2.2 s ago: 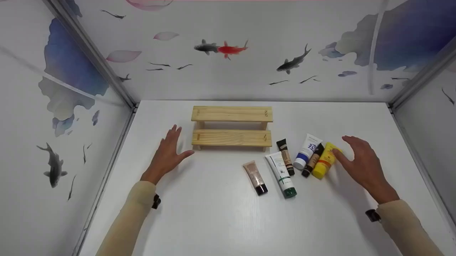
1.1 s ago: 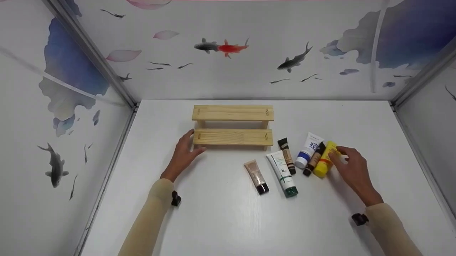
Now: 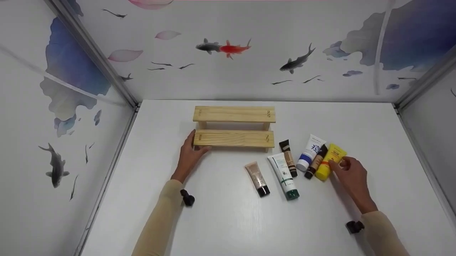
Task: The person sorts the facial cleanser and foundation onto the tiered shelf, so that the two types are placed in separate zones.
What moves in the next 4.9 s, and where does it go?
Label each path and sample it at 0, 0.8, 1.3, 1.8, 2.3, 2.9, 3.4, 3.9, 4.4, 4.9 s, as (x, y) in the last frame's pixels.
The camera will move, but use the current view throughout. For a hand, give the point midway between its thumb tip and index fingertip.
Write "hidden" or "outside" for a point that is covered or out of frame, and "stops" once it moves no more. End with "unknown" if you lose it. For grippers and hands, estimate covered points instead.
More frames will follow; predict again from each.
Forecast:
yellow cleanser tube: (329, 163) (329, 162) (330, 163) (335, 160) (339, 148) (335, 139) (329, 134) (320, 128) (310, 122) (302, 117)
right hand: (338, 160) (334, 163) (335, 164) (340, 162) (343, 150) (336, 142) (331, 137) (321, 131) (313, 125) (304, 120)

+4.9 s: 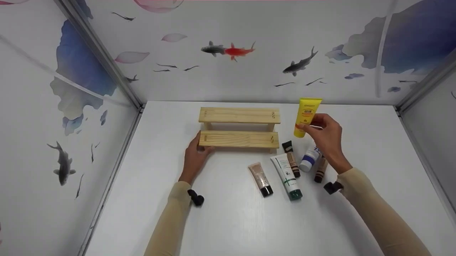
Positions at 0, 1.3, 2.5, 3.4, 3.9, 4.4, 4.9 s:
yellow cleanser tube: (305, 117) (278, 106) (246, 100) (229, 98) (219, 100) (212, 99) (211, 101)
right hand: (307, 121) (279, 111) (248, 104) (232, 103) (222, 105) (216, 103) (215, 104)

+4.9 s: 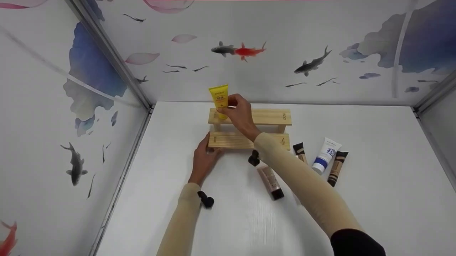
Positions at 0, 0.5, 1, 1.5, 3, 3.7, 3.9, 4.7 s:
right hand: (225, 105) (225, 105) (242, 103) (250, 102) (286, 119) (300, 143) (300, 151) (304, 174)

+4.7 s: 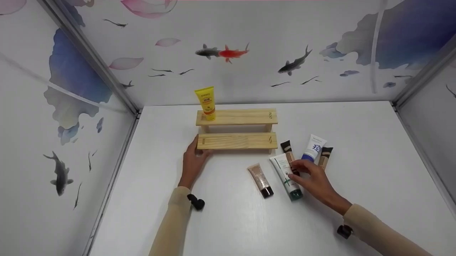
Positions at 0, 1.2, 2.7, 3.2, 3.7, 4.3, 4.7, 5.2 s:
white tube with green cap: (286, 176) (281, 177) (281, 179) (282, 173) (288, 162) (294, 152) (296, 146) (296, 138)
right hand: (292, 170) (286, 179) (284, 184) (285, 177) (290, 165) (296, 156) (298, 148) (299, 140)

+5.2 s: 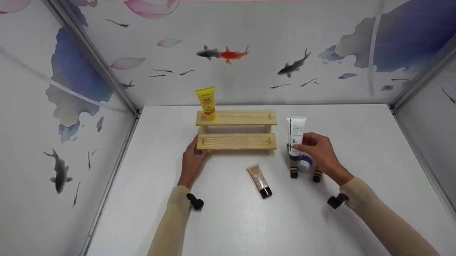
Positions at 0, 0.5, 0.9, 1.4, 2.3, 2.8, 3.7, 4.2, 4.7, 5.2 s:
white tube with green cap: (295, 139) (295, 131) (294, 125) (288, 118) (274, 110) (266, 108) (251, 105) (242, 104) (233, 104) (228, 102)
right hand: (298, 141) (298, 134) (296, 128) (290, 122) (277, 114) (268, 112) (254, 109) (245, 109) (236, 107) (232, 106)

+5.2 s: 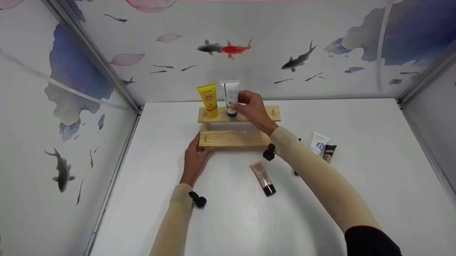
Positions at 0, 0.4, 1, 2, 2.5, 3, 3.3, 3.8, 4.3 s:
right hand: (234, 102) (233, 102) (241, 103) (276, 104) (290, 111) (303, 117) (313, 121) (321, 130) (332, 136)

